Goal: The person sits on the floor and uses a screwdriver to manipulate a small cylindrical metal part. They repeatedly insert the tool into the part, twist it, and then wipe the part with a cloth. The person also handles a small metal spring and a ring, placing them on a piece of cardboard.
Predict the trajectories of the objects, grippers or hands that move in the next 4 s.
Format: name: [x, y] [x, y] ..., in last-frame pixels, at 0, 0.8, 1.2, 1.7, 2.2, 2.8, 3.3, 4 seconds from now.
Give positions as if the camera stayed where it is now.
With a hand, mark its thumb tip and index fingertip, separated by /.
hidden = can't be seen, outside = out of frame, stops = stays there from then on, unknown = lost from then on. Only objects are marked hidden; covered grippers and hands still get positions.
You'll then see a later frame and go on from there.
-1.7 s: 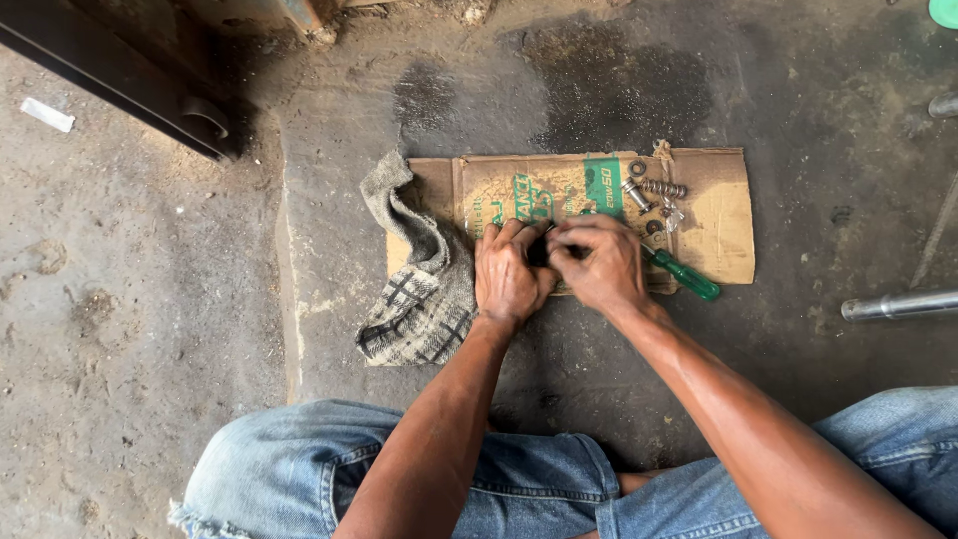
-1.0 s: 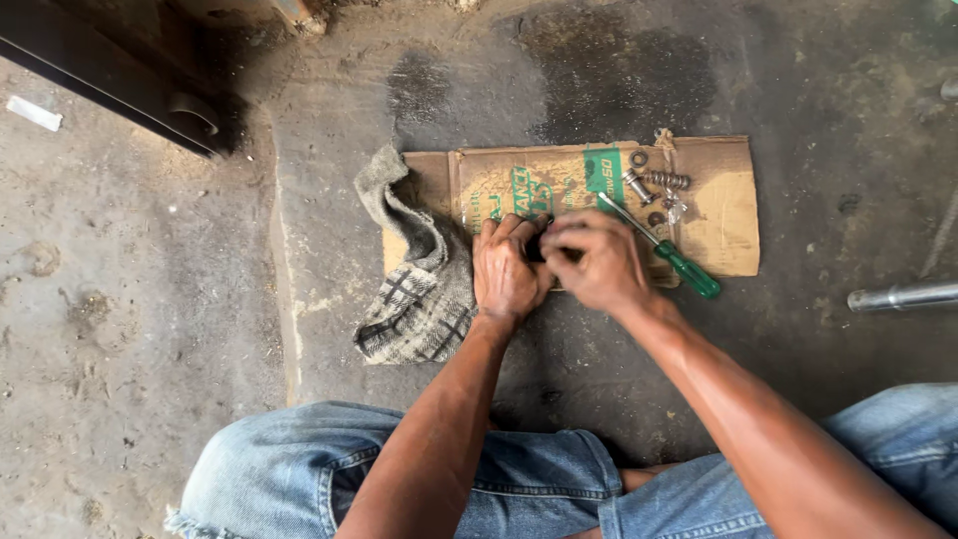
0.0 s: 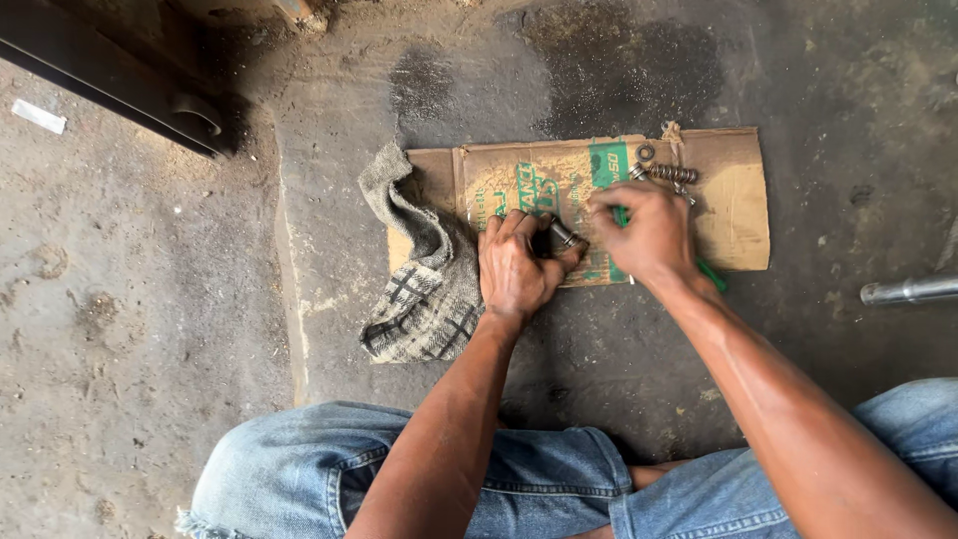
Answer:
small cylindrical metal part: [564, 234] [550, 229] [550, 233] [554, 223] [551, 225] stops
left hand: [578, 251]/[546, 223] [555, 252]/[546, 226] [558, 259]/[547, 229] [562, 243]/[538, 207] [555, 244]/[545, 212] [555, 245]/[541, 228] [552, 242]/[539, 227] [544, 245]/[538, 228]
right hand: [599, 211]/[593, 201] [561, 254]/[557, 246] [560, 256]/[554, 244] [567, 229]/[562, 214] [561, 231]/[560, 217] [565, 243]/[559, 241] [563, 245]/[552, 240] [560, 234]/[554, 222]

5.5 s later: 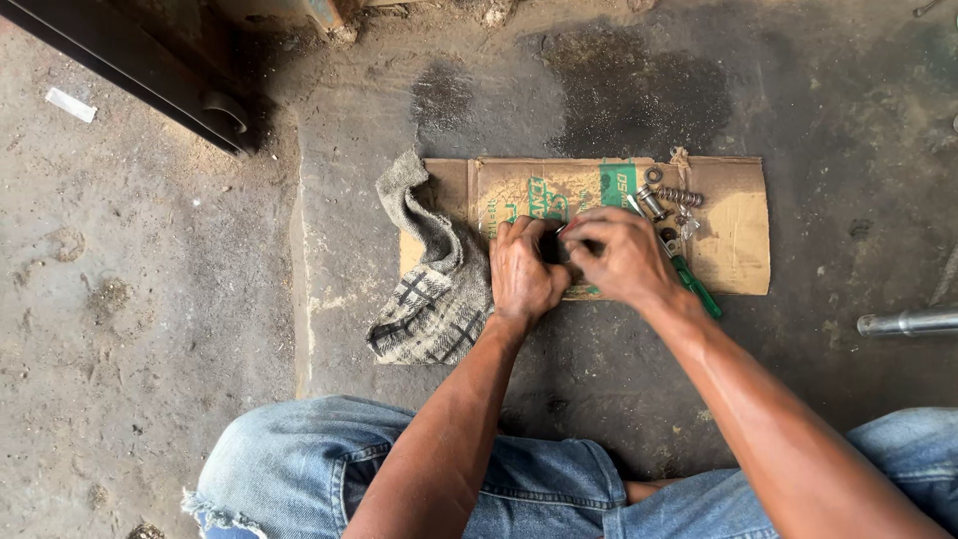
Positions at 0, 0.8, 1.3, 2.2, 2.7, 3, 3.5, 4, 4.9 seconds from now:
left hand: [565, 261]/[556, 226] [558, 259]/[556, 229] [564, 261]/[557, 229] [576, 260]/[558, 227] [556, 258]/[555, 227] [557, 258]/[560, 225] [582, 259]/[564, 220] [570, 255]/[549, 205] [554, 252]/[540, 198]
right hand: [575, 251]/[570, 242] [576, 246]/[569, 238] [573, 248]/[572, 247] [595, 227]/[595, 218] [571, 262]/[568, 252] [569, 250]/[567, 239] [612, 202]/[607, 192] [587, 230]/[586, 218] [561, 249]/[559, 240]

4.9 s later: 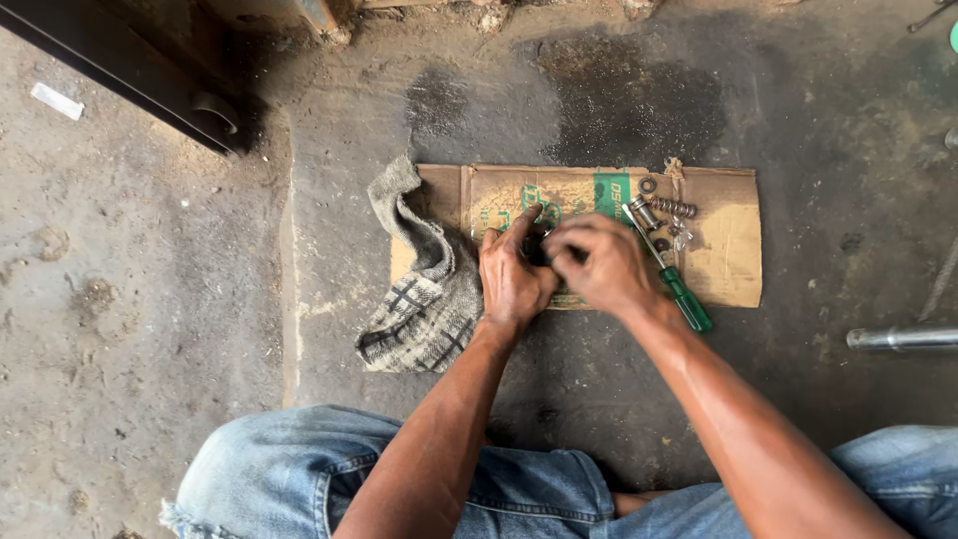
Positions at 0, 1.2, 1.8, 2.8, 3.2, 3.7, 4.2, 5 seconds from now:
left hand: [552, 258]/[537, 205] [555, 257]/[547, 224] [563, 263]/[552, 228] [551, 258]/[552, 222] stops

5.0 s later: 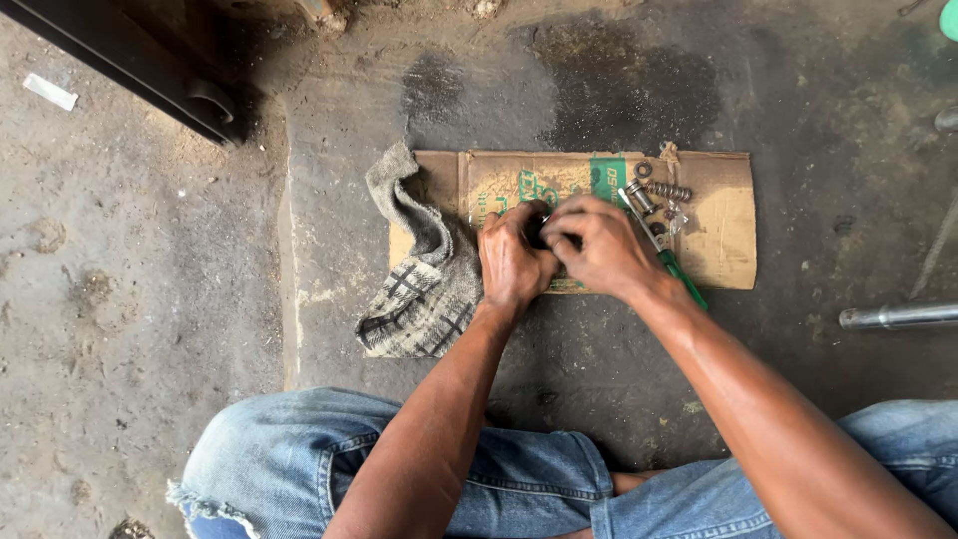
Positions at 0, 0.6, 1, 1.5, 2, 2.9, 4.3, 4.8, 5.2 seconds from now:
small cylindrical metal part: [546, 226] [558, 231] [549, 227] [571, 206] [598, 208] [593, 200] [596, 208] [591, 208] [589, 201]
small piece of reddish sandpaper: hidden hidden [623, 190] [633, 194] [615, 192] hidden [621, 205] [614, 217] [618, 203]
left hand: [549, 237]/[547, 206] [566, 253]/[545, 211] [568, 243]/[554, 211] [539, 173]/[591, 188] [572, 178]/[610, 163] [578, 196]/[593, 179] stops
right hand: [556, 247]/[550, 240] [580, 218]/[575, 211] [641, 181]/[618, 171] [653, 186]/[631, 179] [621, 203]/[606, 192] [617, 213]/[614, 197] [622, 229]/[618, 213] [613, 255]/[607, 240] [615, 232]/[617, 230]

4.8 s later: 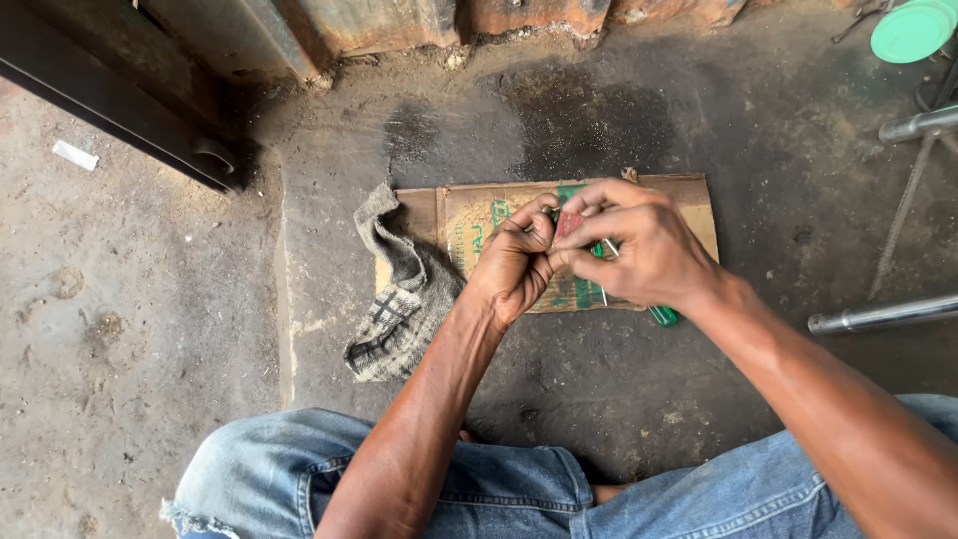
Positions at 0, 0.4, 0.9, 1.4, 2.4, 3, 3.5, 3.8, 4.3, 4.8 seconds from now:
small cylindrical metal part: [555, 222] [552, 215] [552, 217] [571, 215] [558, 215] [562, 214] [562, 210] [561, 213] [575, 223] [563, 214]
small piece of reddish sandpaper: [569, 226] [571, 213] [566, 230] [592, 197] [569, 217] [572, 218] [571, 215] [578, 196] [576, 205] [575, 213]
left hand: [550, 220]/[555, 200] [549, 213]/[557, 198] [552, 215]/[561, 195] [549, 207]/[568, 185] [544, 203]/[550, 204] [548, 206]/[551, 208] [545, 201]/[550, 199] [540, 203]/[547, 202] [549, 209]/[548, 213] [543, 204]/[550, 203]
right hand: [572, 261]/[565, 248] [571, 240]/[573, 238] [572, 266]/[565, 250] [599, 209]/[598, 197] [576, 245]/[572, 235] [574, 242]/[575, 243] [571, 241]/[573, 241] [579, 226]/[577, 214] [605, 187]/[608, 178] [573, 242]/[576, 237]

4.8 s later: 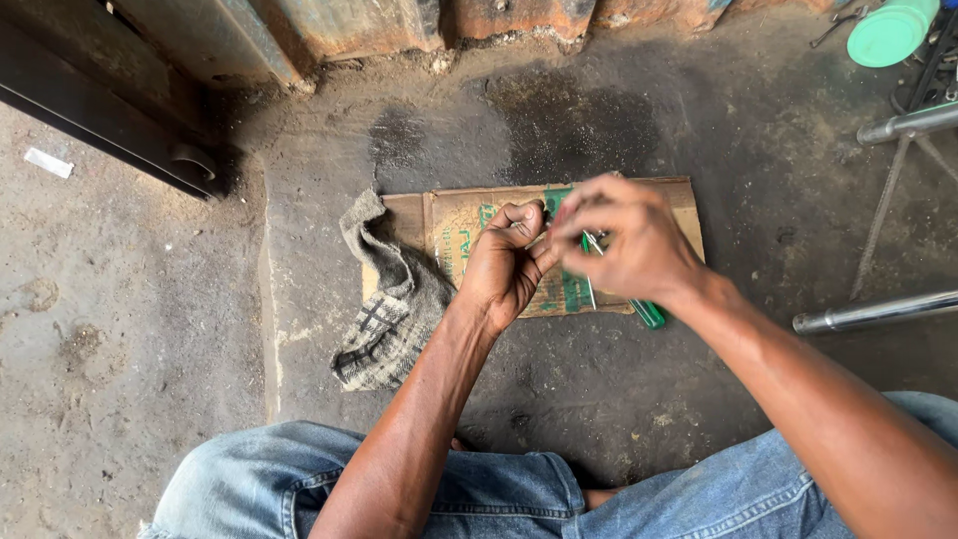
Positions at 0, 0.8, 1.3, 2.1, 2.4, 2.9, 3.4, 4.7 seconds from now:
small piece of reddish sandpaper: [560, 219] [564, 211] [554, 225] [564, 212] [552, 228] [579, 205] [560, 213] [563, 213]
right hand: [559, 248]/[561, 243] [564, 236]/[563, 229] [564, 257]/[556, 244] [566, 238]/[566, 231] [554, 260]/[549, 246] [579, 217]/[575, 197] [557, 247]/[557, 227] [559, 229]/[557, 215]

